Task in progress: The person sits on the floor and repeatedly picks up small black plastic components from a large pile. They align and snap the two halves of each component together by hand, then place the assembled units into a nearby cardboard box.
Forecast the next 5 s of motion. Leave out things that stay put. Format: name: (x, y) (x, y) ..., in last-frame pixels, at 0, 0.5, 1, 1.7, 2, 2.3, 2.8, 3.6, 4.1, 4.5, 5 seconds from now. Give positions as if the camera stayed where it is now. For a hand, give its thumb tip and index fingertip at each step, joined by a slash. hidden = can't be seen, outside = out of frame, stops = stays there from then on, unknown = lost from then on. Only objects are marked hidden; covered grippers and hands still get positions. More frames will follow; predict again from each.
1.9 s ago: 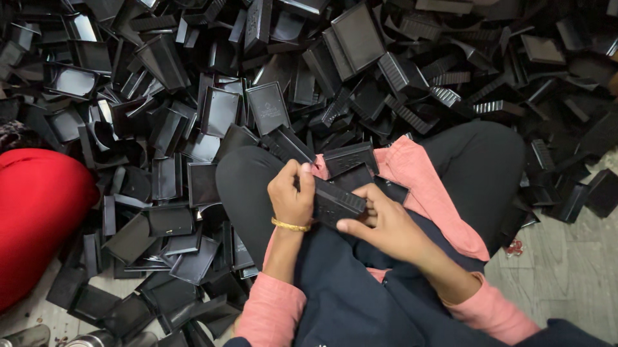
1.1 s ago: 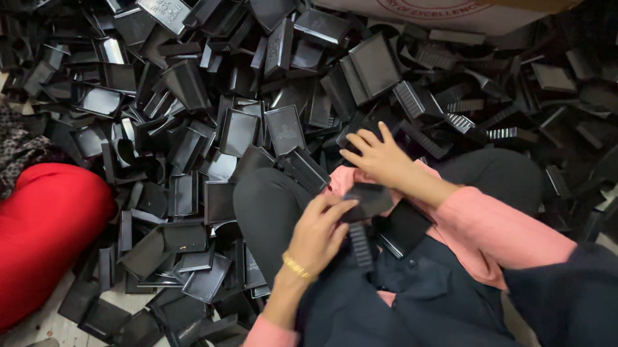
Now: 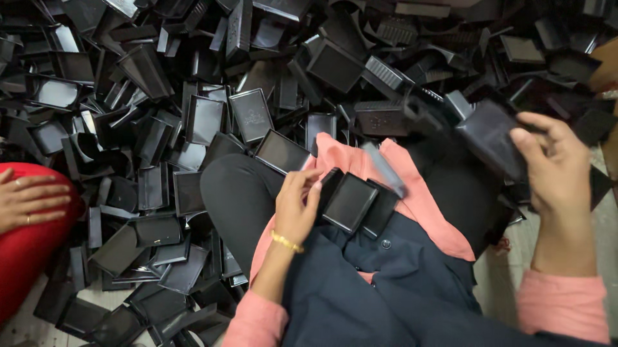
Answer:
black plastic case half: (492, 137) (455, 195) (433, 179) (388, 181) (356, 182) (353, 189) (351, 202) hidden hidden hidden hidden
black ribbed case half: hidden hidden hidden (333, 172) (328, 183) (335, 186) (342, 202) hidden hidden hidden hidden
black plastic tray half: hidden hidden hidden hidden hidden hidden hidden hidden (303, 186) (280, 182) (326, 192)
left hand: (322, 186)/(319, 171) (304, 154)/(304, 141) (319, 161)/(313, 147) (317, 184)/(307, 142) (330, 183)/(332, 168) (329, 188)/(327, 158) (337, 194)/(332, 168) (310, 136)/(302, 123) (291, 178)/(296, 161) (279, 192)/(284, 151) (289, 163)/(316, 155)
right hand: (516, 132)/(523, 118) (463, 218)/(470, 168) (417, 206)/(449, 153) (378, 213)/(395, 162) (353, 210)/(368, 161) (353, 201)/(361, 171) (355, 209)/(342, 203) (426, 55)/(440, 26) (389, 140)/(400, 121) (441, 58)/(434, 55) (401, 177)/(409, 156)

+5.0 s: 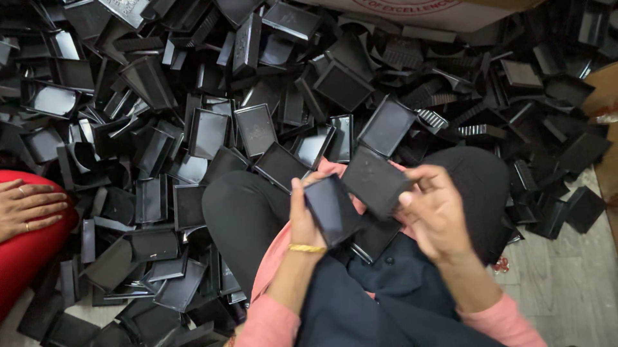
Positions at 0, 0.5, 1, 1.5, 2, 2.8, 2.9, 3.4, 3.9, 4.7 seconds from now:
black plastic tray half: (331, 209) (329, 221) (304, 207) (303, 227) (340, 73) hidden hidden hidden hidden hidden
black embossed case half: (375, 180) (343, 200) (314, 200) (304, 222) (342, 68) hidden hidden hidden hidden hidden
black plastic tray half: hidden hidden hidden hidden hidden (327, 208) (341, 208) (340, 206) (339, 215) hidden
black embossed case half: hidden hidden hidden hidden hidden (351, 178) (359, 185) (360, 193) (346, 213) hidden
left hand: (294, 179)/(321, 171) (295, 180)/(332, 165) (266, 184)/(297, 158) (272, 200)/(277, 194) (284, 170)/(286, 164) (326, 208)/(307, 162) (342, 194)/(333, 162) (318, 181)/(335, 163) (319, 185)/(334, 172) (323, 214)/(307, 197)
right hand: (407, 197)/(415, 175) (373, 221)/(372, 189) (322, 237)/(326, 188) (323, 237)/(316, 221) (362, 109)/(368, 97) (375, 186)/(371, 156) (364, 204)/(362, 178) (358, 226)/(369, 180) (361, 234)/(357, 200) (416, 52)/(407, 67)

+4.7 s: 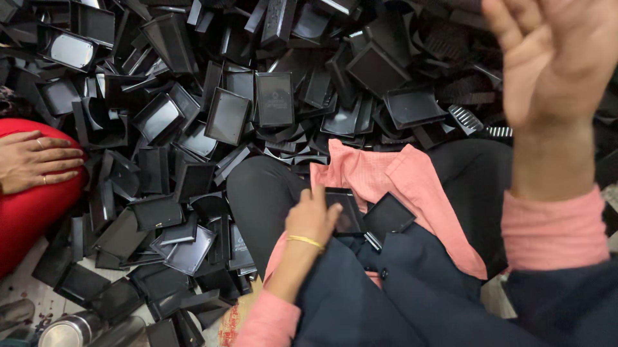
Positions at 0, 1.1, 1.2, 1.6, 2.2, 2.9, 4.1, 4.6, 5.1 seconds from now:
black plastic tray half: (343, 212) (261, 198) (275, 201) (348, 190) (364, 214) hidden hidden hidden hidden
black ribbed case half: hidden (306, 159) (331, 151) (368, 174) (368, 210) hidden hidden hidden hidden
black plastic tray half: hidden hidden hidden hidden hidden hidden (318, 210) (325, 199) (317, 209)
black ribbed case half: hidden hidden hidden hidden hidden hidden (343, 199) (338, 196) (319, 213)
left hand: (335, 201)/(320, 182) (234, 194)/(246, 162) (245, 183)/(268, 159) (342, 164)/(352, 150) (341, 169)/(351, 173) (396, 240)/(392, 236) (300, 183)/(325, 167) (310, 182)/(331, 164) (281, 180)/(283, 192)
right hand: (471, 45)/(457, 61) (320, 161)/(312, 147) (347, 146)/(340, 131) (367, 200)/(378, 168) (377, 224)/(364, 197) (528, 27)/outside (337, 222)/(349, 163) (329, 223)/(348, 165) (329, 231)/(330, 204)

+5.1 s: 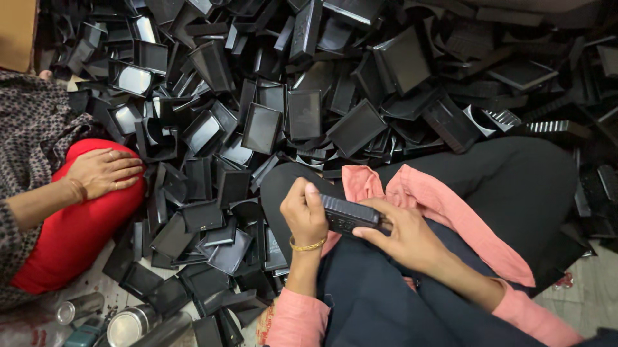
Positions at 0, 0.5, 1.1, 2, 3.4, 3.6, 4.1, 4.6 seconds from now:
black plastic tray half: (348, 212) outside hidden hidden hidden hidden hidden hidden
black ribbed case half: (350, 217) outside hidden hidden hidden hidden hidden hidden
black plastic tray half: hidden hidden (356, 142) (319, 175) (396, 117) outside hidden hidden
black embossed case half: hidden hidden (373, 182) (345, 164) (398, 121) outside hidden hidden
left hand: (312, 185)/(314, 197) (317, 142)/(322, 136) (352, 141)/(343, 129) (295, 147)/(317, 129) (391, 130)/(379, 106) (351, 51)/(350, 33) (344, 67)/(341, 30) (326, 146)/(321, 104)
right hand: (360, 235)/(360, 208) (432, 29)/(430, 11) (386, 168)/(378, 152) (345, 191)/(356, 164) (404, 131)/(420, 95) (519, 12)/outside outside (395, 154)/(383, 99)

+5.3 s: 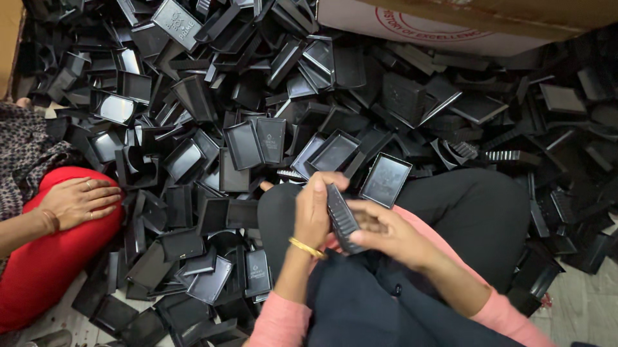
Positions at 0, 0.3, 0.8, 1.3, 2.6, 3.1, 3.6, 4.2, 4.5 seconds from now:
black ribbed case half: hidden hidden hidden (274, 215) (351, 229) (343, 79) hidden hidden hidden
black plastic case half: hidden hidden hidden (349, 172) (358, 224) (348, 76) hidden hidden hidden
black plastic tray half: hidden hidden hidden hidden hidden hidden (253, 176) (260, 223) (263, 227)
black plastic case half: hidden hidden hidden hidden hidden hidden hidden (334, 197) (296, 208)
left hand: (316, 181)/(335, 181) (296, 189)/(302, 202) (371, 157)/(360, 155) (258, 195)/(273, 176) (333, 192)/(328, 193) (276, 177)/(273, 167) (250, 182)/(226, 164) (225, 210)/(251, 188) (226, 214)/(249, 199)
right hand: (351, 235)/(341, 207) (344, 238)/(349, 219) (423, 114)/(429, 94) (371, 169)/(369, 154) (361, 224)/(354, 210) (381, 132)/(370, 108) (303, 174)/(297, 166) (345, 190)/(327, 173) (305, 233)/(297, 186)

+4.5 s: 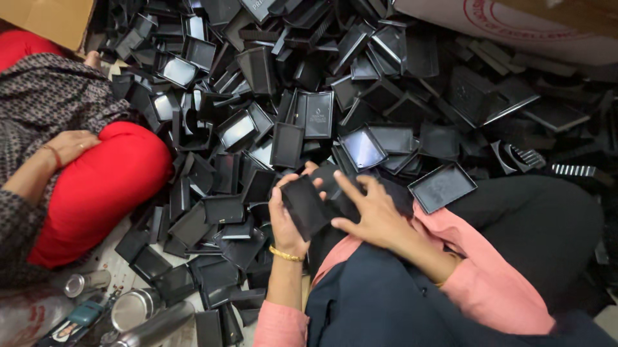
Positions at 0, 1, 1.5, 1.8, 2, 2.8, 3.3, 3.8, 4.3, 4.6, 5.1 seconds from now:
black plastic tray half: (305, 206) (354, 224) hidden hidden hidden hidden hidden hidden hidden hidden hidden
black plastic case half: (338, 193) (359, 219) hidden hidden hidden hidden hidden hidden hidden hidden hidden
black plastic tray half: hidden (364, 149) (361, 150) (336, 166) (357, 196) (388, 208) (395, 225) (454, 36) hidden hidden hidden
black ribbed case half: (441, 188) (441, 188) (441, 188) (432, 191) (408, 199) (399, 208) (400, 222) (463, 32) hidden hidden hidden
black plastic case half: hidden hidden hidden hidden hidden hidden hidden hidden hidden (365, 161) (383, 195)
left hand: (271, 187)/(294, 176) (348, 200)/(330, 202) (341, 147)/(322, 137) (334, 157)/(324, 133) (352, 196)/(350, 163) (361, 174)/(383, 162) (387, 188)/(374, 192) (345, 171)/(341, 160) (408, 154)/(397, 131) (370, 180)/(368, 147) (347, 164)/(371, 155)
right hand: (343, 220)/(343, 171) (370, 233)/(363, 222) (524, 112)/(528, 83) (442, 211)/(437, 195) (428, 211)/(431, 184) (397, 243)/(410, 201) (417, 241)/(401, 219) (472, 107)/(472, 94) (456, 139)/(479, 106) (412, 158)/(450, 135) (413, 201)/(419, 170)

